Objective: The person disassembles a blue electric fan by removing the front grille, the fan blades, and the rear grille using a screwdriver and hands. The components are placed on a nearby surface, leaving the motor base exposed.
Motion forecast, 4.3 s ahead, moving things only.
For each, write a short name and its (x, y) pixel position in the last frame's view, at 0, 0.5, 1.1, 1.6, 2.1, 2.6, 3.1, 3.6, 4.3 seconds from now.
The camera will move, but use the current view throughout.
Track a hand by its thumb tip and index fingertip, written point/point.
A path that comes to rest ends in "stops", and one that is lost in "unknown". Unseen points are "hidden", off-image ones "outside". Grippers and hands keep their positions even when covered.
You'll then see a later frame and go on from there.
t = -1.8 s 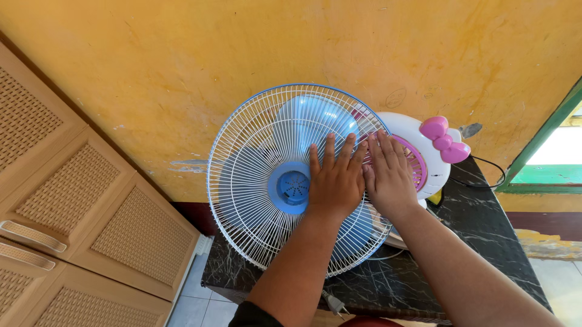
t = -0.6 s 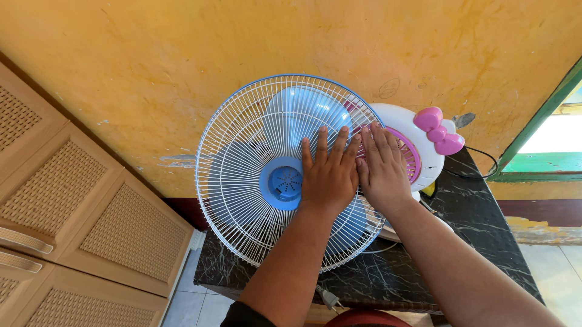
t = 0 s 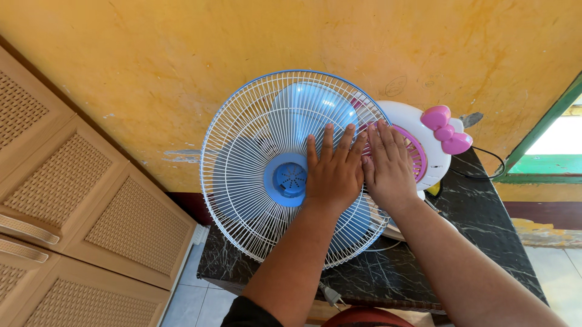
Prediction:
blue electric fan with white grille: (292, 174) (292, 174) (292, 174) (294, 163) (294, 140) (308, 128) stops
small pink and white fan with bow: (419, 149) (419, 149) (419, 149) (419, 149) (419, 149) (419, 149) (445, 131) (449, 133) (449, 133)
left hand: (361, 160)/(363, 134) (353, 178)/(359, 150) (289, 244)/(288, 221) (261, 237)/(237, 217) (270, 226)/(241, 200) (296, 222)/(281, 193) (309, 218)/(294, 192) (315, 216)/(299, 191) (312, 212)/(302, 189)
right hand: (366, 159)/(371, 127) (366, 167)/(374, 136) (370, 232)/(384, 204) (347, 252)/(345, 238) (343, 240)/(339, 222) (359, 230)/(350, 219) (427, 185)/(430, 162) (390, 238)/(384, 226) (364, 278)/(367, 277)

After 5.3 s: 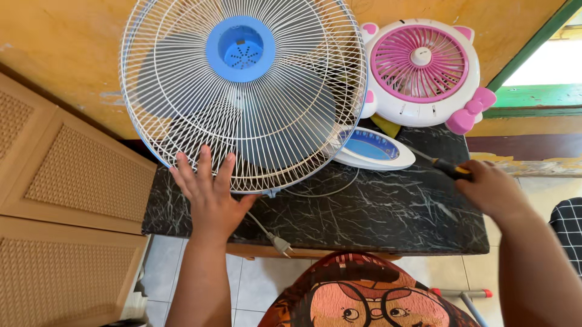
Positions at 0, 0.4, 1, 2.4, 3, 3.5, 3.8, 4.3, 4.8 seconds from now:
black and yellow screwdriver: (443, 165) (419, 194) (327, 200) (325, 197) (326, 197) (328, 199) (324, 198) (313, 195) (313, 196)
left hand: (259, 192)/(232, 158) (268, 183)/(236, 148) (247, 188)/(217, 150) (251, 203)/(211, 151) (250, 203)/(213, 151) (259, 201)/(208, 149) (258, 199)/(205, 150) (251, 203)/(211, 149) (251, 202)/(206, 148)
right hand: (457, 181)/(462, 164) (439, 211)/(430, 187) (342, 211)/(339, 197) (341, 207)/(334, 192) (339, 200)/(334, 196) (341, 203)/(337, 198) (340, 207)/(335, 194) (326, 208)/(325, 186) (331, 205)/(325, 187)

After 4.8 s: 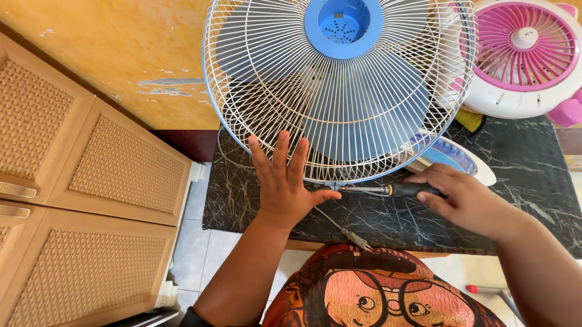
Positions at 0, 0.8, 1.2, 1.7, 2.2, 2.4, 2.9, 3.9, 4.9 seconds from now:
right hand: (421, 200)/(411, 180) (411, 207)/(403, 182) (416, 197)/(402, 187) (417, 201)/(410, 185) (413, 207)/(413, 184) (408, 206)/(410, 180) (413, 198)/(409, 181) (402, 210)/(406, 186) (419, 200)/(412, 180)

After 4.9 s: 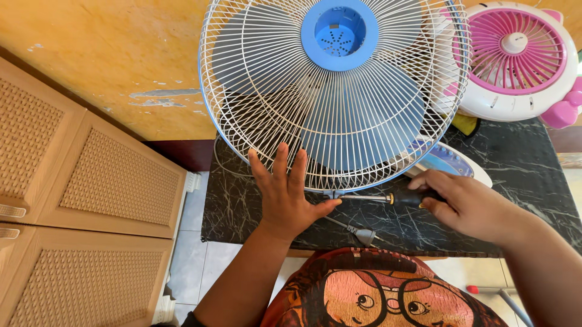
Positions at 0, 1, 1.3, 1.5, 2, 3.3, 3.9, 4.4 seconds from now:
right hand: (419, 204)/(411, 185) (444, 191)/(435, 176) (437, 195)/(428, 181) (437, 197)/(434, 182) (444, 188)/(428, 176) (453, 171)/(426, 183) (440, 205)/(429, 179) (439, 185)/(418, 188)

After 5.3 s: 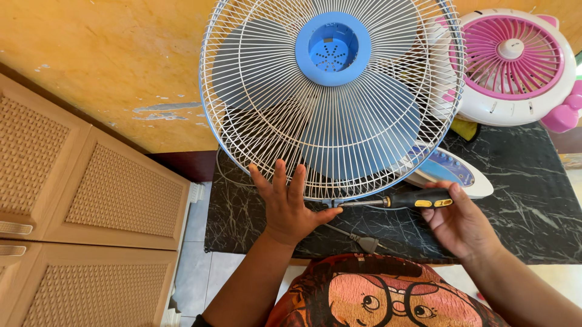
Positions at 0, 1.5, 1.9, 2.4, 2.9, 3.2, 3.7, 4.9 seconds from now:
black and yellow screwdriver: (398, 201) (399, 201) (397, 201) (393, 212) (398, 199) (400, 196) (399, 201) (397, 201)
right hand: (455, 183)/(439, 179) (453, 188)/(443, 180) (448, 190)/(435, 188) (428, 196)/(411, 202) (439, 196)/(430, 186) (444, 195)/(443, 174) (455, 186)/(425, 188) (440, 198)/(424, 192)

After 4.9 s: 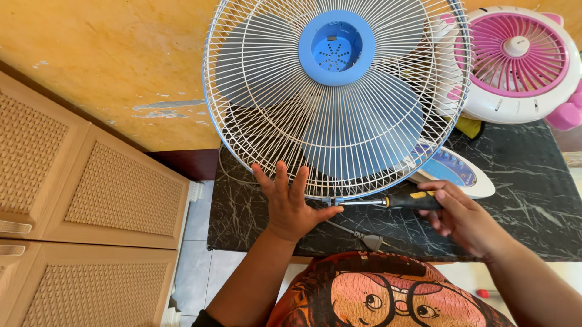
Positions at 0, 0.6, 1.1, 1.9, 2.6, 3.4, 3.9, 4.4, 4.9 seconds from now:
blue electric fan with white grille: (336, 69) (337, 69) (334, 69) (320, 88) (311, 101) (317, 96) (331, 78) stops
black and yellow screwdriver: (397, 201) (395, 212) (396, 199) (408, 203) (408, 203) (403, 199) (417, 211) (401, 210) (400, 206)
left hand: (341, 211)/(304, 169) (341, 209)/(303, 168) (344, 209)/(305, 170) (206, 150)/(214, 144) (217, 164)/(227, 163) (246, 176)/(221, 171) (272, 192)/(245, 167) (272, 192)/(263, 171) (276, 187)/(266, 169)
right hand: (440, 198)/(424, 192) (424, 201)/(409, 199) (421, 212)/(414, 190) (467, 104)/(452, 92) (434, 110)/(442, 94) (411, 214)/(410, 185) (438, 221)/(435, 203) (425, 219)/(418, 204) (425, 206)/(418, 201)

